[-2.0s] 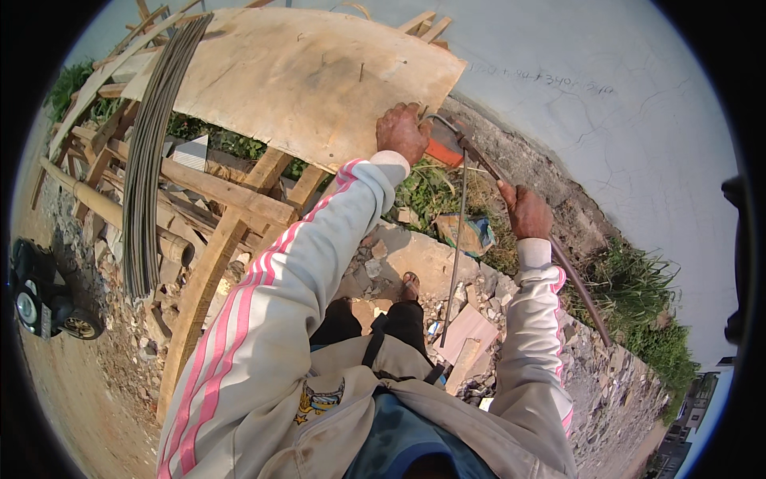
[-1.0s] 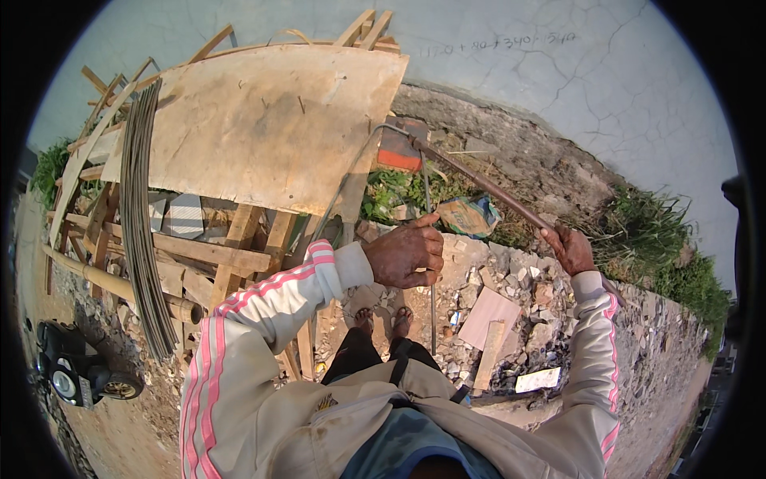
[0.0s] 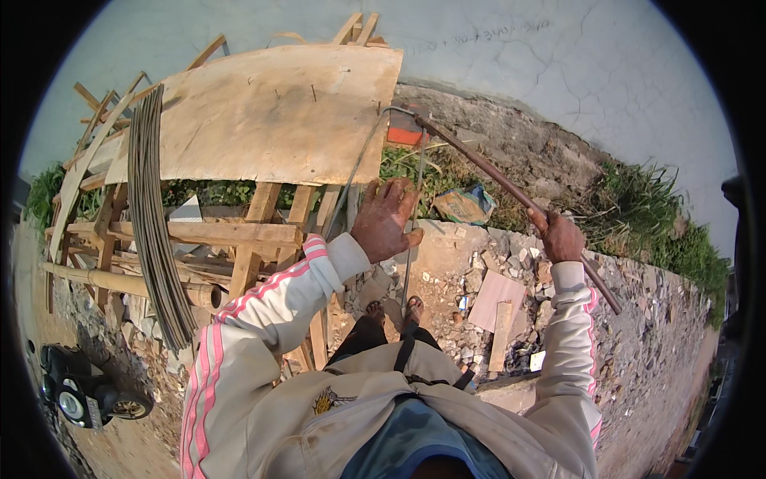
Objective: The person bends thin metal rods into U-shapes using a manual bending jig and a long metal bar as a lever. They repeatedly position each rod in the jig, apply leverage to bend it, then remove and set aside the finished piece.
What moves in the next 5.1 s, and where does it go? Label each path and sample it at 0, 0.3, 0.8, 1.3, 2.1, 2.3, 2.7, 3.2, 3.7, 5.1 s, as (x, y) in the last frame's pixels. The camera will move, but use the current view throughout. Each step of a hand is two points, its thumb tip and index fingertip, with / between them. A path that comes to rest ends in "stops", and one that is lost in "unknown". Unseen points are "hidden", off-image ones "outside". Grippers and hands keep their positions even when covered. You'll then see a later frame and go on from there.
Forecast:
long rusty metal bending bar: (524, 201) (525, 204) (518, 220) (520, 211) (531, 45) (521, 9) outside outside outside (471, 168)
thin bent steel rod: (405, 114) (401, 113) (401, 114) (399, 111) (420, 104) (408, 94) (408, 92) (427, 71) (453, 68) (366, 113)
left hand: (417, 237)/(416, 195) (396, 275)/(383, 227) (366, 274)/(355, 269) (347, 262)/(355, 246) (427, 15)/(418, 26) outside outside (414, 25)/(412, 17) (433, 14)/(441, 12) (292, 87)/(289, 85)
right hand: (530, 211)/(546, 221) (525, 214)/(544, 229) (516, 224)/(535, 246) (522, 234)/(539, 244) (469, 61)/(465, 61) (478, 7)/(484, 25) outside/(485, 11) outside outside (459, 147)/(453, 158)

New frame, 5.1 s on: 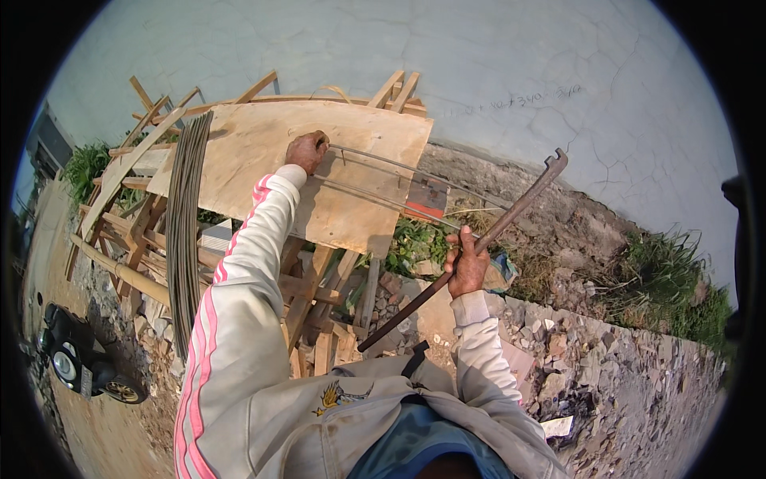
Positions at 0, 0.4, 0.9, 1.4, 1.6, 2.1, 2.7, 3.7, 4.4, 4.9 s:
long rusty metal bending bar: (479, 247) (464, 239) (445, 268) (546, 271) (573, 254) (531, 223) (519, 213) (498, 184) (506, 197) (510, 236)
thin bent steel rod: (389, 183) (381, 179) (378, 191) (380, 190) (383, 195) (367, 209) (368, 212) (371, 212) (368, 207) (386, 195)
left hand: (326, 145)/(324, 143) (318, 142)/(317, 138) (307, 165)/(297, 157) (308, 164)/(305, 163) (307, 162)/(304, 162) (295, 171)/(291, 171) (294, 170)/(292, 166) (297, 170)/(294, 165) (302, 157)/(289, 145) (329, 154)/(328, 144)
right hand: (469, 226)/(464, 235) (453, 221)/(449, 231) (455, 239)/(443, 254) (553, 262)/(534, 264) (571, 258)/(561, 261) (538, 235)/(538, 246) (534, 220)/(535, 223) (507, 184)/(514, 179) (507, 201)/(519, 201) (513, 239)/(527, 250)

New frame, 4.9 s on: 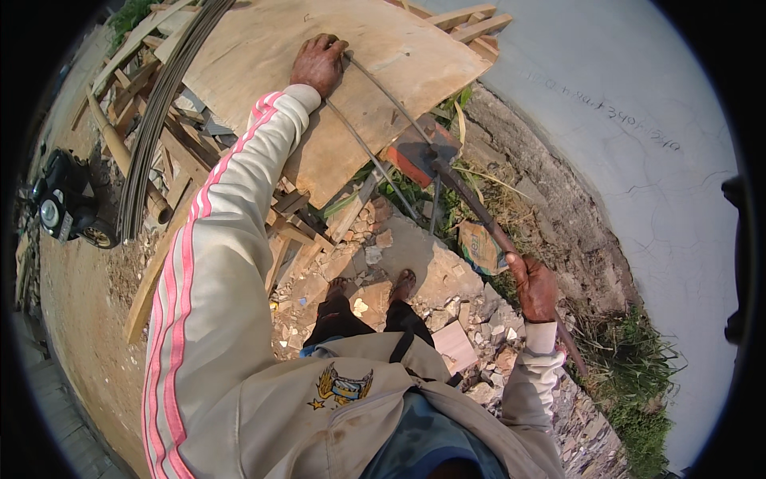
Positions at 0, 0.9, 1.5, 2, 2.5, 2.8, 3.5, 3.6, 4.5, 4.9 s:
long rusty metal bending bar: (509, 249) (494, 281) (463, 304) (466, 298) (452, 325) (436, 329) (473, 245) (459, 210) (508, 165) (476, 158)
thin bent steel rod: (381, 126) (380, 119) (382, 115) (379, 113) (373, 112) (373, 112) (384, 117) (378, 115) (372, 88) (372, 116)
left hand: (341, 54)/(346, 42) (358, 61)/(363, 52) (365, 61)/(368, 55) (363, 62)/(366, 54) (364, 60)/(367, 53) (366, 62)/(369, 56) (322, 58)/(317, 47) (323, 60)/(315, 49) (284, 18)/(306, 18) (300, 59)/(303, 52)
right hand: (508, 256)/(519, 275) (488, 283)/(499, 309) (455, 299)/(469, 313) (456, 303)/(467, 307) (444, 347)/(446, 359) (429, 348)/(430, 362) (433, 281)/(439, 291) (429, 232)/(433, 251) (469, 174)/(472, 177) (451, 172)/(454, 175)

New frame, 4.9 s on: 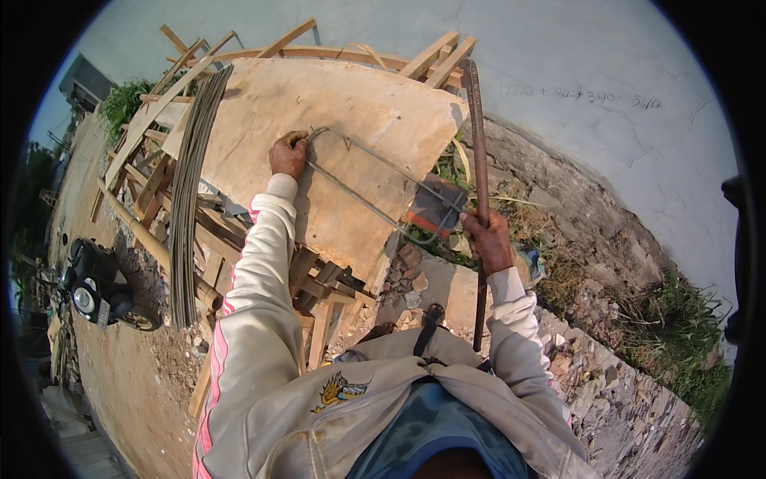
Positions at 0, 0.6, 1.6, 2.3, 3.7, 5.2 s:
long rusty metal bending bar: (482, 198) (478, 196) (547, 222) (546, 199) (528, 281) (476, 376)
thin bent steel rod: (383, 182) (378, 186) (382, 187) (380, 189) (388, 186) (369, 196)
left hand: (304, 140)/(304, 133) (309, 142)/(307, 139) (310, 137)/(304, 132) (309, 137)/(302, 134) (331, 130)/(323, 113) (356, 139)/(351, 125)
right hand: (463, 216)/(467, 218) (463, 217)/(467, 225) (571, 226)/(585, 227) (559, 197)/(578, 193) (536, 302)/(551, 313) (465, 477)/outside

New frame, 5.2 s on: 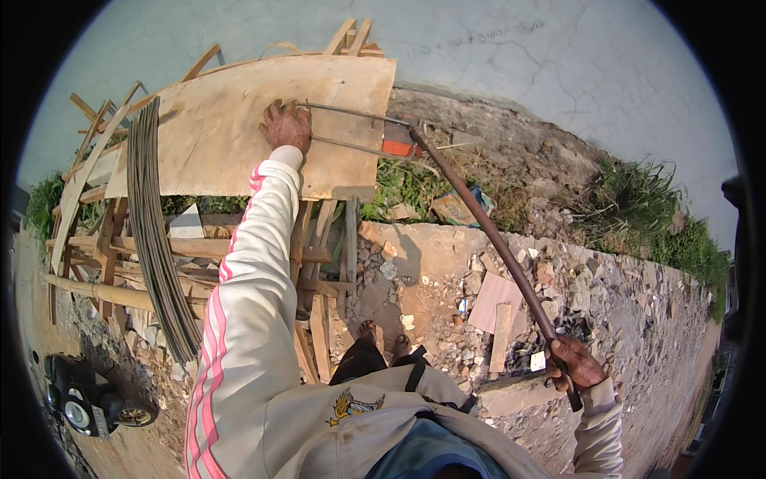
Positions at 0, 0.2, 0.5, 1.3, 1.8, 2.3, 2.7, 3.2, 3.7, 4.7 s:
long rusty metal bending bar: (503, 249) (501, 257) (469, 294) (360, 301) (393, 326) (610, 202) (497, 270) (465, 211) (476, 168) (491, 169)
thin bent steel rod: (353, 129) (344, 129) (343, 132) (326, 135) (351, 138) (342, 124) (341, 131) (342, 134) (369, 75) (397, 161)
left hand: (307, 113)/(297, 105) (329, 140)/(318, 127) (336, 143)/(326, 127) (353, 149)/(344, 127) (338, 146)/(332, 125) (330, 140)/(317, 122) (294, 130)/(281, 124) (272, 128)/(266, 124) (294, 14)/(293, 15) (272, 257)/(334, 221)
right hand: (553, 339)/(550, 356) (546, 343)/(541, 362) (494, 368)/(483, 387) (348, 356)/(337, 371) (370, 377)/(370, 374) (536, 359)/(535, 356) (490, 310)/(499, 319) (464, 260)/(470, 264) (474, 189)/(490, 199) (487, 182)/(495, 187)

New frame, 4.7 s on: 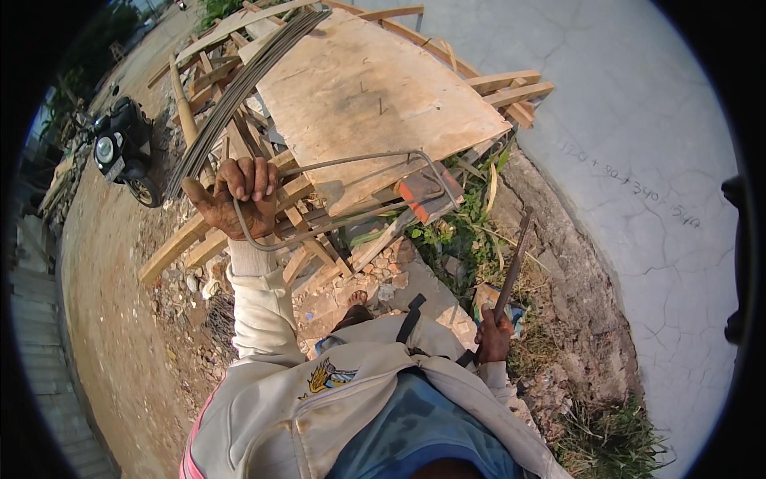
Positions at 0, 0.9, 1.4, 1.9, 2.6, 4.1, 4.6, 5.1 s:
long rusty metal bending bar: (503, 299) (470, 278) (478, 289) (485, 290) (510, 286) (495, 290) (500, 291) (530, 262)
thin bent steel rod: (347, 198) (356, 222) (359, 219) (359, 221) (366, 222) (363, 218) (359, 211) (358, 210)
left hand: (179, 184)/(237, 195) (255, 224)/(279, 229) (275, 224)/(276, 221) (274, 226)/(277, 224) (270, 228)/(272, 245) (282, 216)/(270, 216) (371, 240)/(363, 181) (375, 241)/(365, 178)
right hand: (486, 305)/(489, 317) (472, 289)/(472, 300) (488, 312)/(491, 317) (496, 317)/(499, 324) (518, 308)/(525, 322) (503, 308)/(515, 322) (508, 307)/(515, 319) (537, 270)/(550, 285)

